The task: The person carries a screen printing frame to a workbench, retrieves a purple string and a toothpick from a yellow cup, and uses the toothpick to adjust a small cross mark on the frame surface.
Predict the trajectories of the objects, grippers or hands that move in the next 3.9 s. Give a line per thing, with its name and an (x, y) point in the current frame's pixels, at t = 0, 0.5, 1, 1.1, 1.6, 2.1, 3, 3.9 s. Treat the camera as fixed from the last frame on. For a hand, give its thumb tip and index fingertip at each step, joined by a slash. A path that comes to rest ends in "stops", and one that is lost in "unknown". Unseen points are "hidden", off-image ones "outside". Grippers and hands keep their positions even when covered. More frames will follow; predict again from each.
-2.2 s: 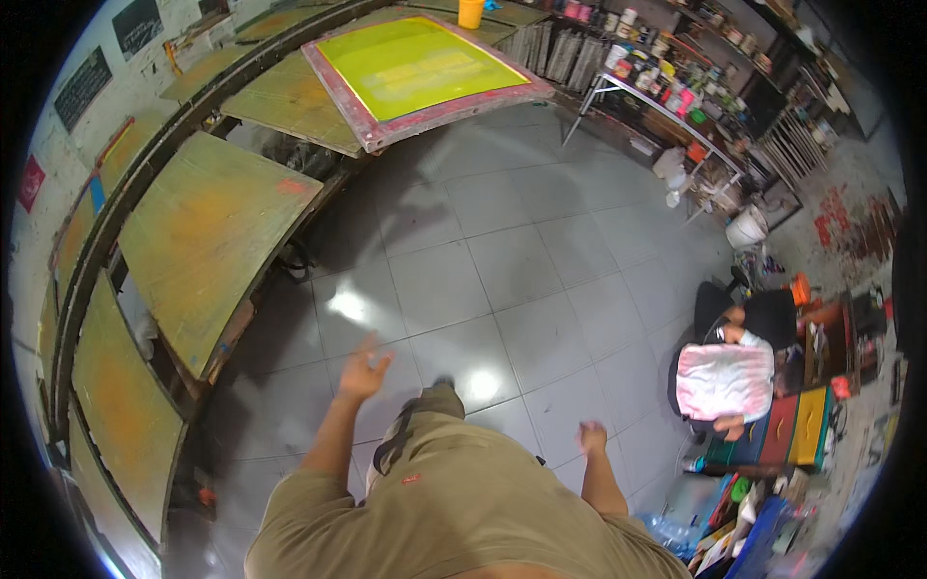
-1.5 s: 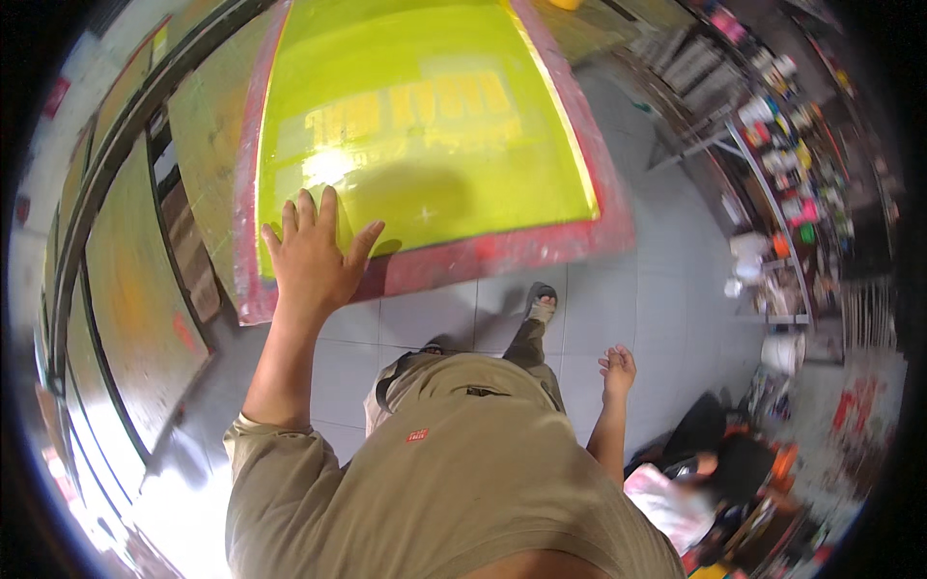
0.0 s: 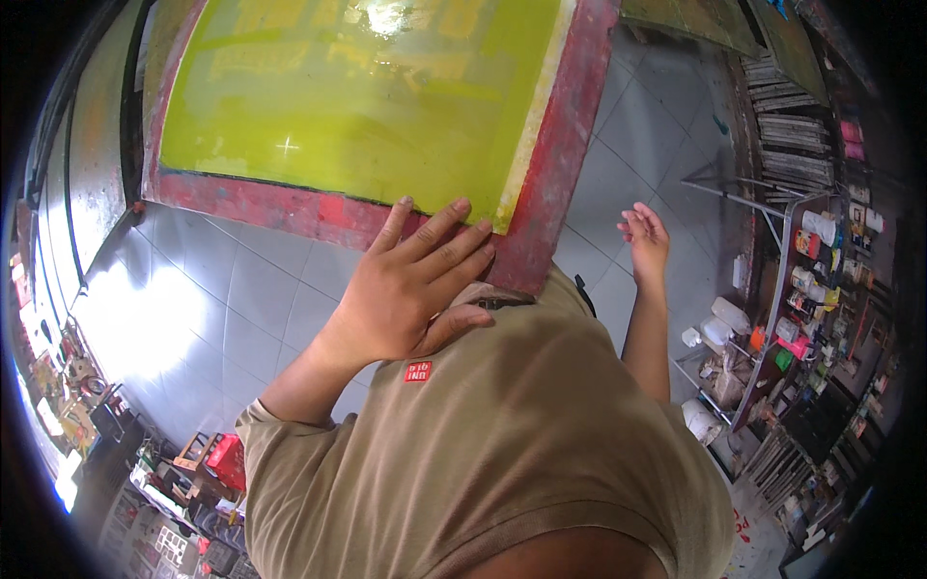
left hand: (483, 329)/(486, 242) (482, 200)/(436, 96) (469, 207)/(439, 102) (469, 196)/(439, 97) (496, 142)/(426, 82) (612, 154)/(548, 61) outside outside
right hand: (631, 213)/(635, 204) (623, 205)/(625, 196) (629, 211)/(630, 203) (628, 213)/(630, 205) (679, 180)/(677, 170) (695, 106)/(691, 86) (662, 10)/outside (668, 14)/outside

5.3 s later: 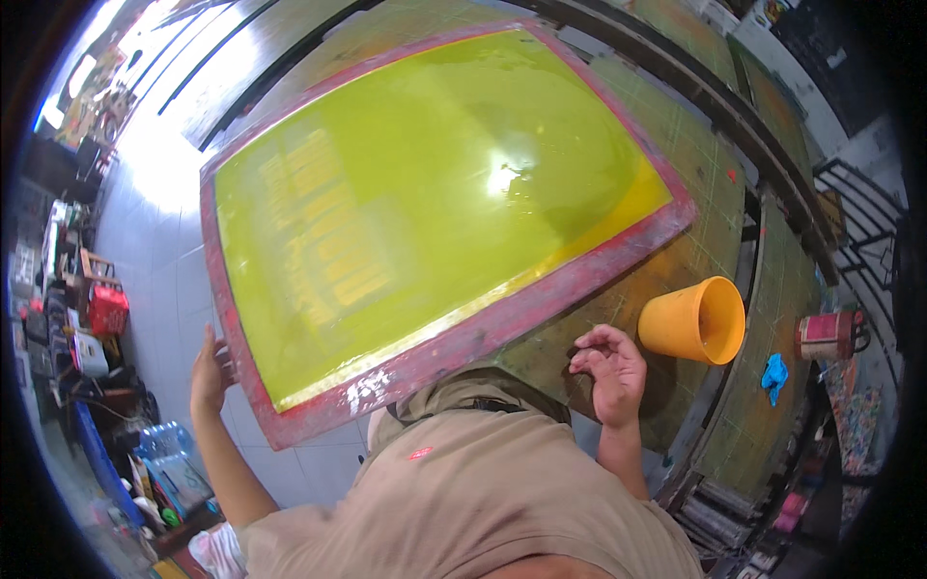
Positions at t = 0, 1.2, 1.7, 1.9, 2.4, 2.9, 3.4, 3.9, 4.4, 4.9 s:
red screen frame with yellow-green mesh and lettering: (427, 203) (465, 155) (469, 121) (392, 212) (472, 494) (516, 514) (601, 471) (686, 459) (744, 438) (753, 426)
left hand: (214, 332)/(230, 340) (284, 304)/(311, 293) (333, 316)/(363, 325) (305, 398)/(324, 407) (338, 529)/(382, 514) (504, 577)/(525, 551) (639, 523)/(642, 496) (728, 494)/(727, 474) (791, 458)/(784, 453) (810, 424)/(799, 415)
right hand: (591, 355)/(596, 327) (606, 245)/(593, 229) (382, 447)/(436, 398) (365, 569)/(407, 553) outside outside (448, 566)/(445, 567) (587, 578)/(584, 575) (670, 524)/(669, 521) (738, 496)/(738, 489)

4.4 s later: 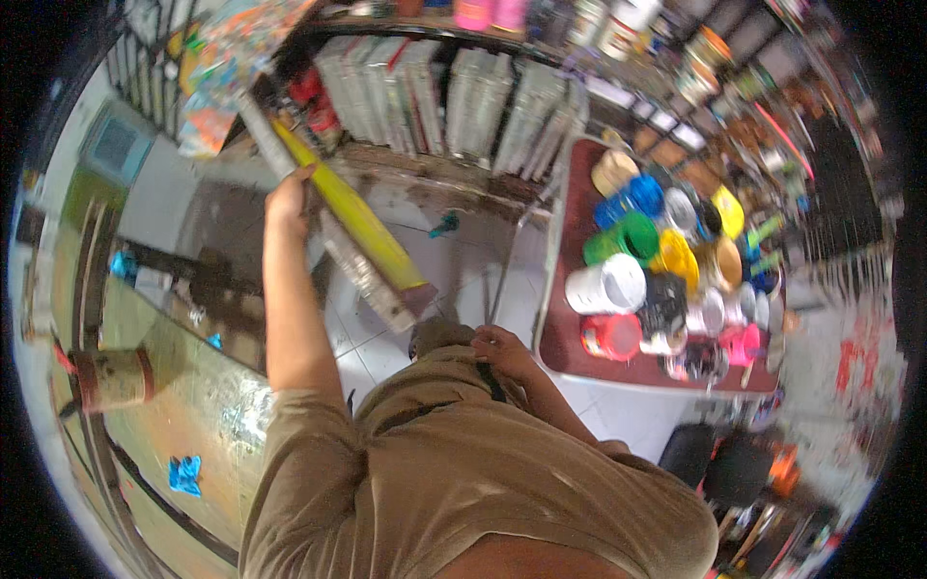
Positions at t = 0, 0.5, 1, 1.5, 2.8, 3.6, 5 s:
red screen frame with yellow-green mesh and lettering: (345, 217) (308, 179) (244, 150) (164, 148) (90, 168) (97, 142) (154, 67)
left hand: (312, 161)/(319, 168) (270, 120)/(273, 146) (221, 130)/(221, 140) (159, 126)/(160, 135) (84, 161)/(85, 169) (92, 140)/(94, 141) (156, 57)/(159, 59)
right hand: (475, 348)/(478, 331) (437, 187)/(431, 179) (371, 136)/(372, 138) (266, 113)/(265, 129) (136, 133)/(135, 143) (140, 111)/(140, 118) (169, 85)/(173, 92)

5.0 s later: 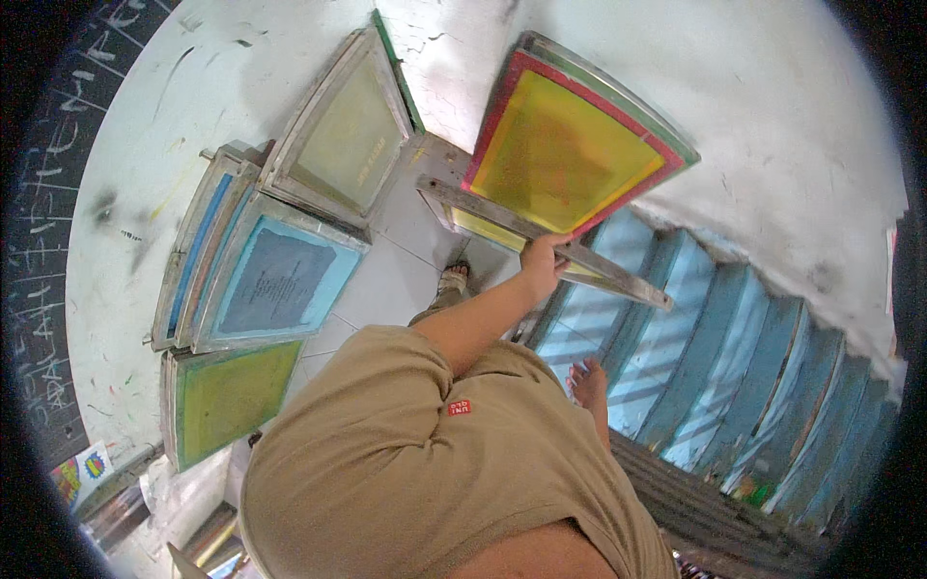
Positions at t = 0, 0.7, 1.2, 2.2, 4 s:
red screen frame with yellow-green mesh and lettering: (529, 243) (551, 206) (562, 195) (568, 187) (542, 146)
left hand: (567, 236)/(557, 234) (566, 186)/(560, 187) (567, 174)/(562, 176) (571, 156)/(567, 161) (393, 278)/(384, 287)
right hand: (593, 358)/(583, 359) (631, 295)/(622, 298) (640, 351)/(631, 356) (628, 385)/(623, 389) (604, 224)/(604, 231)

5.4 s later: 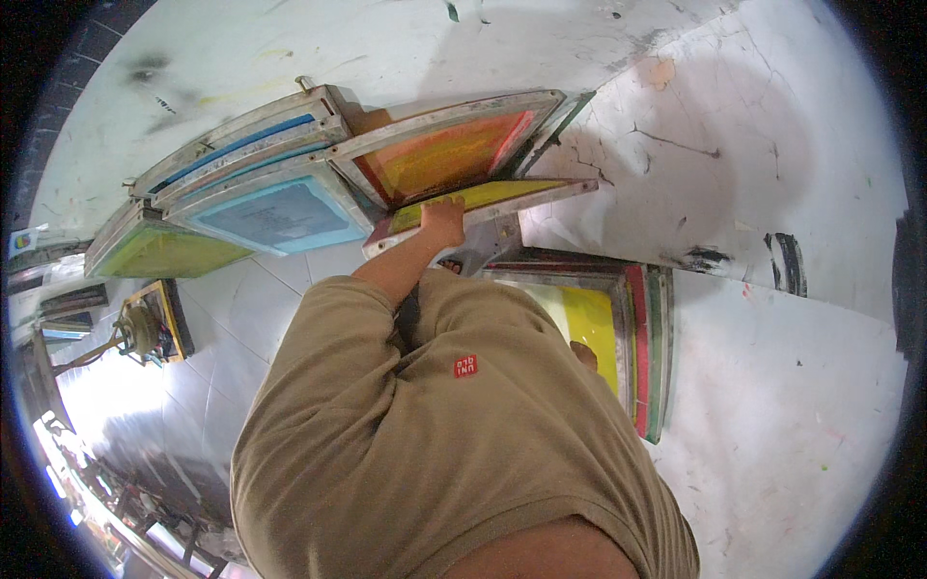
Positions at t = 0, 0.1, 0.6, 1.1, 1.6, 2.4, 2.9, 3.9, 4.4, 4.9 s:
red screen frame with pale yellow portrait stencil: (478, 203) (481, 210) (497, 226) (330, 357) (232, 456) (152, 388) (222, 370) (269, 389) (279, 388) (267, 415)
left hand: (452, 232)/(452, 205) (457, 244)/(458, 223) (456, 267)/(453, 248) (308, 459)/(280, 442) (195, 545)/(191, 532) (195, 539)/(191, 511) (258, 503)/(264, 498) (307, 492)/(311, 490) (321, 490)/(317, 493) (328, 500)/(324, 502)
right hand: (571, 344)/(570, 343) (565, 357)/(566, 352) (580, 363)/(577, 361) (473, 369)/(470, 350) (339, 496)/(307, 483) (37, 372)/(43, 327) (138, 303)/(144, 283) (187, 335)/(180, 308) (186, 348)/(183, 329) (197, 371)/(181, 355)

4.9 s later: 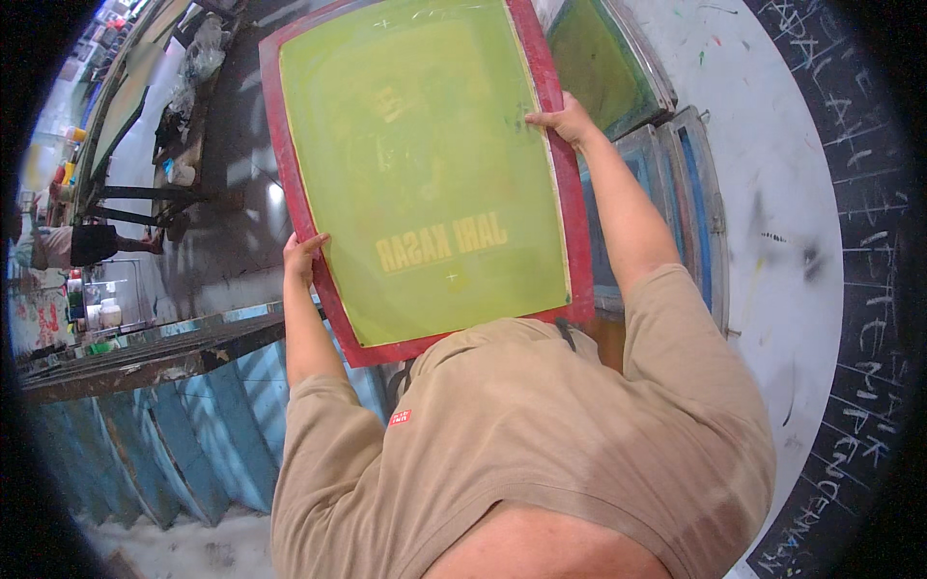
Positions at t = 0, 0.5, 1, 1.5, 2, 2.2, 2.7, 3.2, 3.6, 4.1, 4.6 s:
red screen frame with pale yellow portrait stencil: (423, 166) (384, 101) (332, 41) outside outside outside outside outside outside outside outside
left hand: (325, 235)/(316, 224) (312, 196)/(299, 187) (277, 121)/(266, 119) (258, 60)/(248, 59) (256, 5)/(250, 5) outside outside outside outside outside outside
right hand: (527, 118)/(536, 97) (480, 52)/(500, 38) outside outside outside outside outside outside outside outside outside

